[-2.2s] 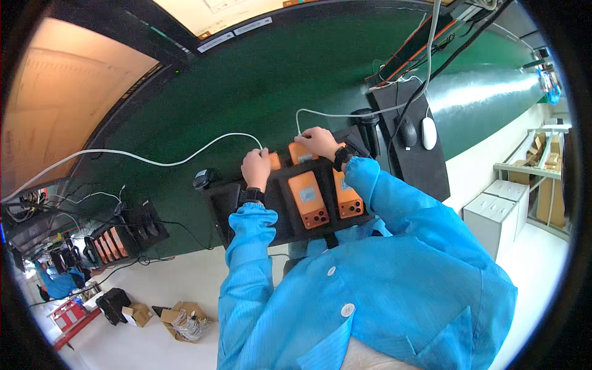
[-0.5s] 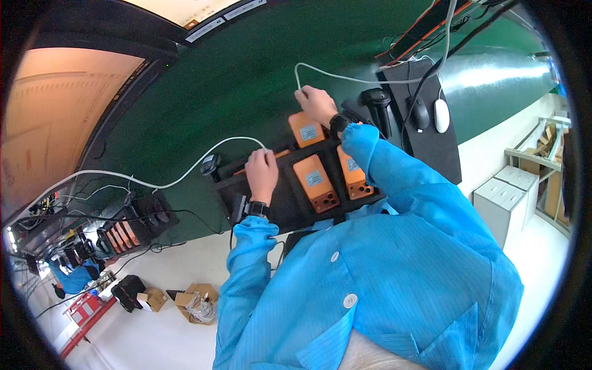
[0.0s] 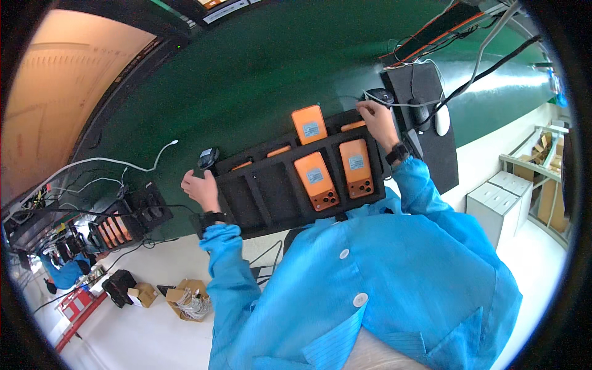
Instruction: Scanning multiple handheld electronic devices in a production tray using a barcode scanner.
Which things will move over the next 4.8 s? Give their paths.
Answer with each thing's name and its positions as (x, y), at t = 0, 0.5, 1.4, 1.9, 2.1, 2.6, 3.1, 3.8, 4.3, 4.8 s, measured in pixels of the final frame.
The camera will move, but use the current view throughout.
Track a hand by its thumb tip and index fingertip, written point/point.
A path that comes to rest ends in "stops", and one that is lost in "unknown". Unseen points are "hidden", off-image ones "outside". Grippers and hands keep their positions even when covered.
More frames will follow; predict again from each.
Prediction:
white charging cable: (97, 159) (97, 159) (97, 159) (97, 159) (53, 194) (86, 142) (169, 124) (146, 71) (158, 82) (172, 96)
black barcode scanner with yellow tag: (208, 162) (168, 166) (298, 157) (250, 140) (240, 143) (202, 137) (199, 134) (198, 142) stops
left hand: (204, 170)/(192, 169) (183, 163)/(181, 167) (307, 167)/(306, 171) (263, 150)/(261, 150) (251, 153)/(251, 152) (211, 137)/(205, 141) (203, 140)/(191, 139) (311, 123)/(302, 111) (309, 125)/(300, 114) (309, 121)/(294, 104)
right hand: (361, 109)/(360, 106) (312, 130)/(303, 104) (311, 127)/(301, 105) (276, 148)/(261, 122) (257, 143)/(253, 122) (281, 96)/(283, 96) (332, 100)/(338, 98) (309, 105)/(306, 99) (304, 105)/(296, 96) (302, 108)/(298, 98)

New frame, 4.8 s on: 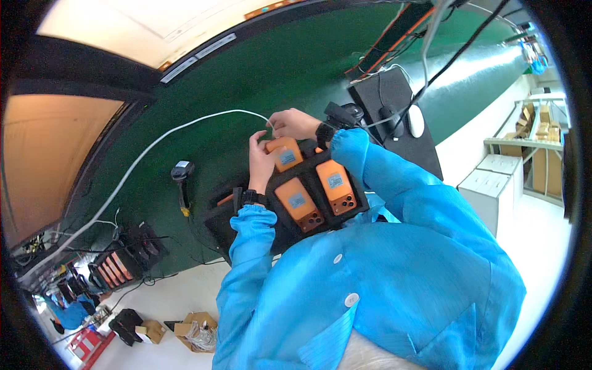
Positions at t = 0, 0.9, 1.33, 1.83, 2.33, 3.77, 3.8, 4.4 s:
white charging cable: (148, 148) (175, 138) stops
white charging cable: (425, 85) (425, 85) (425, 85) (425, 85) (425, 85) (430, 47) (424, 52) (388, 68)
black barcode scanner: hidden (378, 132) (362, 184) (374, 160) (362, 121) (379, 131) stops
orange smartphone: (336, 187) (336, 187) (336, 187) (336, 187) (340, 188) (347, 196) (344, 196) (337, 176)
left hand: (285, 147)/(267, 132) (338, 175)/(320, 144) (334, 172)/(318, 143) (334, 171)/(322, 147) (335, 176)/(325, 157) (333, 177)/(323, 164) (332, 174)/(322, 161) (265, 205)/(263, 201)
right hand: (275, 136)/(271, 126) (370, 143)/(370, 140) (362, 203)/(362, 200) (366, 177)/(368, 171) (358, 132)/(366, 113) (334, 177)/(327, 170) (334, 174)/(325, 167) (335, 153)/(333, 136)

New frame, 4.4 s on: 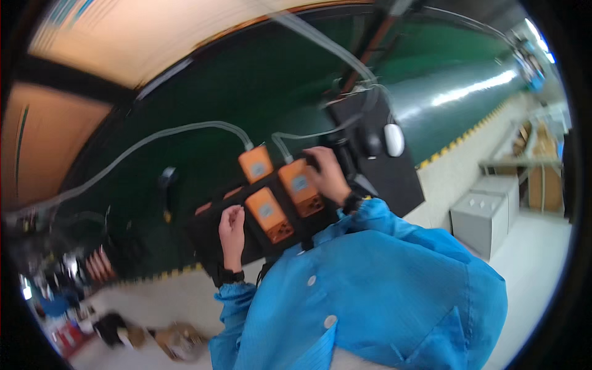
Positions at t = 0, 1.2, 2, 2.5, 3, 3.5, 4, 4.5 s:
orange smartphone: (301, 188) (260, 277) hidden hidden hidden hidden hidden hidden
left hand: (240, 215)/(239, 212) (230, 321)/(231, 317) (165, 321)/(168, 319) (137, 311)/(139, 307) (133, 311)/(136, 307) (129, 306)/(132, 303) (107, 282)/(105, 280) (105, 271)/(107, 270)
right hand: (309, 170)/(307, 153) (207, 309)/(206, 307) (147, 299)/(147, 294) (132, 305)/(133, 299) (119, 269)/(121, 265) (124, 272)/(124, 266) (123, 255)/(124, 253) (137, 239)/(137, 232)

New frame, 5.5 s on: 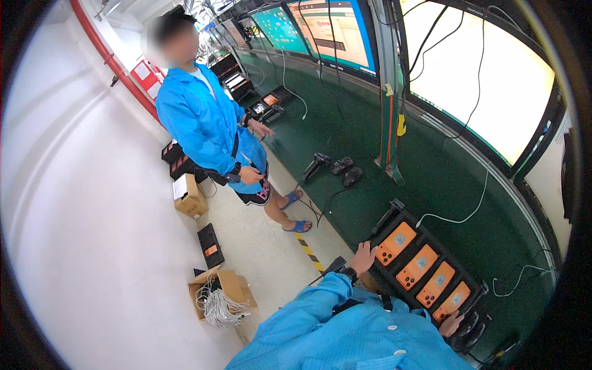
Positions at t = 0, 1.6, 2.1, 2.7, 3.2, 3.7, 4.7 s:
left hand: (377, 247)/(368, 241) (371, 254)/(368, 249) (376, 248)/(369, 242) (375, 249)/(368, 243) (385, 294)/(376, 287) outside outside
right hand: (460, 310)/(464, 314) (480, 357)/(486, 354) (448, 330)/(453, 331) (444, 326)/(448, 330) (419, 351)/(422, 347) outside unknown

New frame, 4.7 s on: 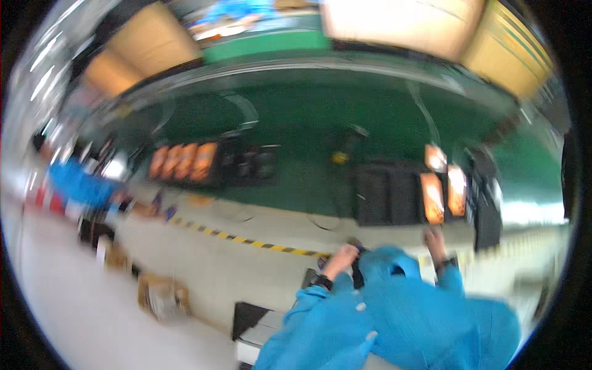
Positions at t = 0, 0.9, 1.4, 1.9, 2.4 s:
left hand: (358, 250)/(357, 252) (305, 236)/(306, 234) (250, 248)/(252, 249) (206, 228)/(209, 229) (204, 210)/(207, 212)
right hand: (425, 229)/(424, 235) (296, 242)/(297, 241) (246, 237)/(249, 235) (235, 180)/(237, 175) (243, 173)/(257, 166)

